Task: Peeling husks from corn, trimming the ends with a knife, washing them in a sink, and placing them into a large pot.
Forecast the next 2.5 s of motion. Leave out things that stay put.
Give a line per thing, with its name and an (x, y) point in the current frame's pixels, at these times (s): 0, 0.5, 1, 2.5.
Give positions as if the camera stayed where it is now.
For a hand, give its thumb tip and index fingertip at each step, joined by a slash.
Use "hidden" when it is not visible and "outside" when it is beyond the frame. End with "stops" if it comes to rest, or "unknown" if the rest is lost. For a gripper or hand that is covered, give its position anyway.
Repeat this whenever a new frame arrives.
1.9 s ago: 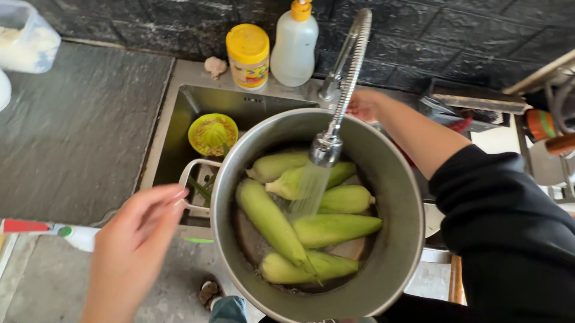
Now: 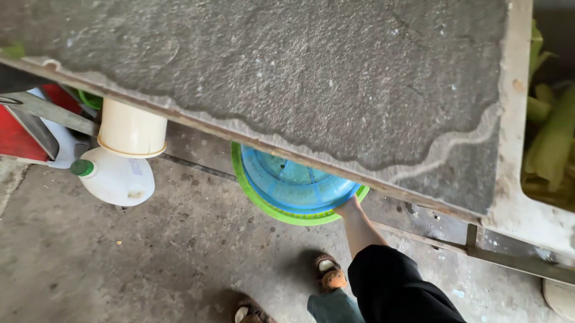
round pot lid with handle: hidden (324, 202) (336, 267) outside
right hand: (343, 183)/(338, 184) (348, 200)/(345, 204) (369, 293)/(371, 297) outside

